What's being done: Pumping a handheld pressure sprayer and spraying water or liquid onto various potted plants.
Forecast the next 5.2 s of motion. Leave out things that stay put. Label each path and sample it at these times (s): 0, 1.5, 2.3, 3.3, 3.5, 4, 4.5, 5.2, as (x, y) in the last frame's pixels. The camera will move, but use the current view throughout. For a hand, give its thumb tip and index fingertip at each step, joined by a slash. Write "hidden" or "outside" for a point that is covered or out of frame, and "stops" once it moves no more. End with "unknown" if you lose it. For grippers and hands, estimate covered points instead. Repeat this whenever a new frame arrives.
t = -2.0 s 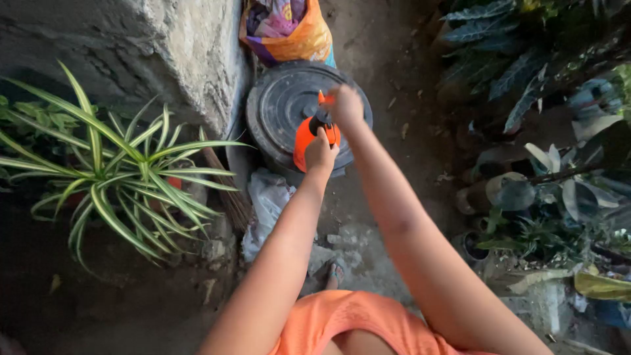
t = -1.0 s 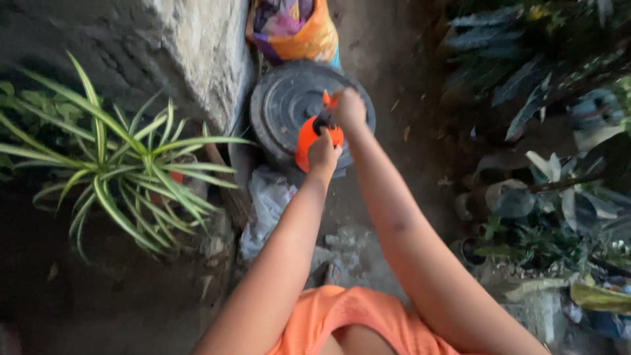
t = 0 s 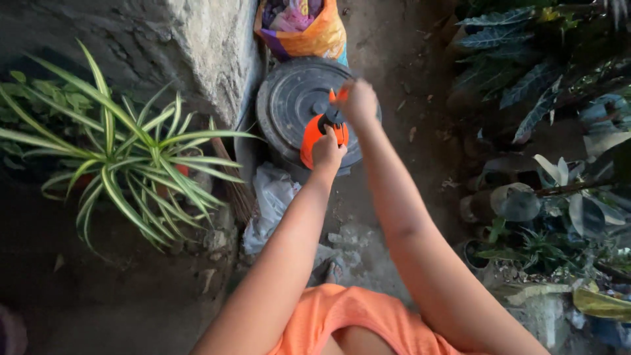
orange pump pressure sprayer: (322, 132) (323, 131) (324, 133) (319, 135) (317, 131) (317, 150) (278, 293) outside
left hand: (343, 145)/(324, 124) (346, 145)/(326, 124) (344, 147)/(325, 126) (340, 147)/(322, 128) (340, 147)/(324, 136) (313, 175)/(304, 169) (283, 290)/(292, 285) outside
right hand: (336, 103)/(342, 93) (346, 88)/(353, 75) (337, 110)/(343, 95) (325, 114)/(335, 104) (342, 116)/(337, 139) (334, 136)/(328, 148) (292, 284)/(285, 286) outside

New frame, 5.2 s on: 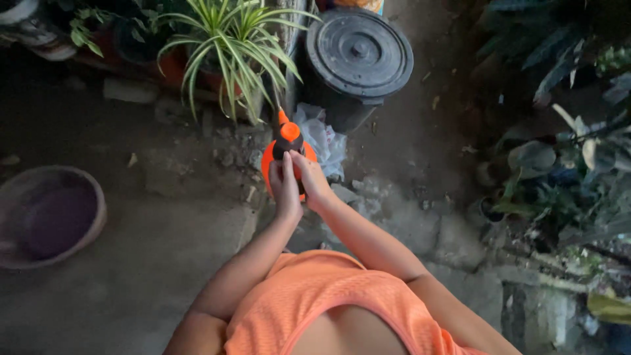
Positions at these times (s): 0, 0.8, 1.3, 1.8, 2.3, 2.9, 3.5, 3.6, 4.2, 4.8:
orange pump pressure sprayer: (288, 159) (233, 182) (225, 197) (217, 193) (209, 188) (185, 189) (171, 189) (161, 184) (146, 180) (148, 177)
left hand: (284, 157)/(291, 164) (227, 173)/(241, 178) (224, 185)/(237, 190) (215, 182)/(231, 186) (201, 178)/(218, 182) (177, 180)/(194, 177) (164, 181)/(183, 187) (155, 180)/(175, 186) (137, 174)/(159, 180) (146, 169)/(163, 181)
right hand: (293, 152)/(284, 158) (237, 175)/(231, 175) (232, 187)/(225, 187) (225, 185)/(219, 185) (214, 181)/(208, 179) (192, 180)/(188, 183) (182, 180)/(177, 182) (173, 176)/(170, 181) (158, 169)/(154, 176) (164, 165)/(160, 174)

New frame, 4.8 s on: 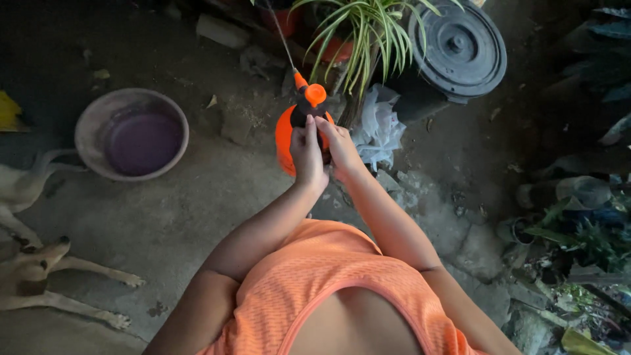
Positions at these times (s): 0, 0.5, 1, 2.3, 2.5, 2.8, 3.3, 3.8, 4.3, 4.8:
orange pump pressure sprayer: (303, 128) (336, 133) (343, 134) outside outside outside outside outside outside outside
left hand: (306, 120)/(313, 135) (339, 127)/(343, 144) (348, 125)/(351, 141) outside outside outside outside outside outside unknown
right hand: (321, 120)/(311, 127) (354, 123)/(342, 125) (363, 124)/(352, 127) outside outside outside outside outside outside outside

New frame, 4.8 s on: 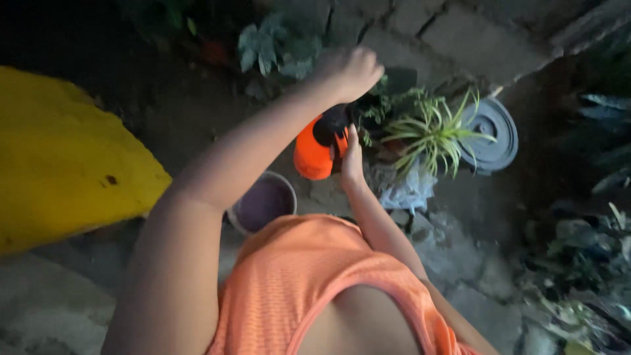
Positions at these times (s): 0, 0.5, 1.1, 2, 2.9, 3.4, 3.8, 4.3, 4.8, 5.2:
orange pump pressure sprayer: (320, 141) (318, 137) (314, 158) (314, 154) (305, 148) (306, 144) (302, 141) (309, 162) (298, 165) (280, 146)
left hand: (379, 68)/(364, 71) (379, 41)/(360, 55) (345, 92)/(335, 93) (343, 96)/(335, 100) (353, 57)/(338, 70) (300, 130)/(305, 145) (314, 128)/(322, 143) (328, 149)/(322, 166) (320, 154)/(310, 170) (303, 138)/(295, 152)
right hand: (352, 123)/(334, 136) (350, 125)/(331, 138) (340, 124)/(322, 119) (344, 117)/(325, 127) (337, 120)/(321, 136) (319, 126)/(308, 135) (324, 124)/(313, 130) (326, 145)/(317, 148) (312, 149)/(303, 143) (292, 133)/(284, 132)

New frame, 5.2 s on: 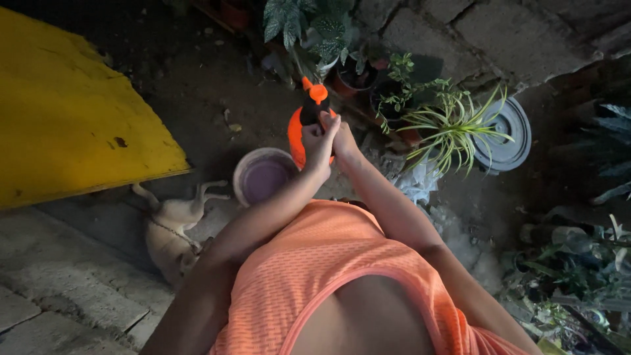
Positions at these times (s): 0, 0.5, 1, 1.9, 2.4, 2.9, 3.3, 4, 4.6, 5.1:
orange pump pressure sprayer: (310, 125) (296, 123) (294, 120) (282, 106) (299, 110) (350, 121) (386, 138) (456, 202) (526, 250) (564, 241)
left hand: (336, 119)/(324, 133) (323, 113)/(312, 124) (322, 111)/(310, 125) (310, 101)/(302, 109) (332, 107)/(326, 114) (381, 129)/(364, 134) (410, 144)/(395, 144) (539, 188)/(532, 181) (579, 259)/(582, 256) unknown
right hand: (323, 113)/(314, 111) (311, 106)/(299, 100) (309, 106)/(300, 101) (299, 91)/(287, 82) (323, 94)/(308, 89) (376, 116)/(365, 118) (417, 137)/(401, 137) (487, 206)/(464, 191) (573, 274)/(541, 255) (601, 276)/(571, 258)

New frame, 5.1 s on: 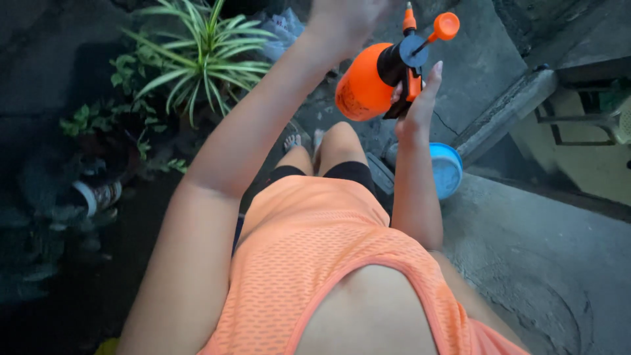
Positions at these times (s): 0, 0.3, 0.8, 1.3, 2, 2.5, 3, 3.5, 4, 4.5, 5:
orange pump pressure sprayer: (380, 77) (368, 49) (372, 33) (368, 15) outside outside outside outside outside outside outside
right hand: (443, 68)/(405, 80) (425, 28)/(395, 43) (408, 14)/(392, 22) outside outside outside outside outside outside outside outside

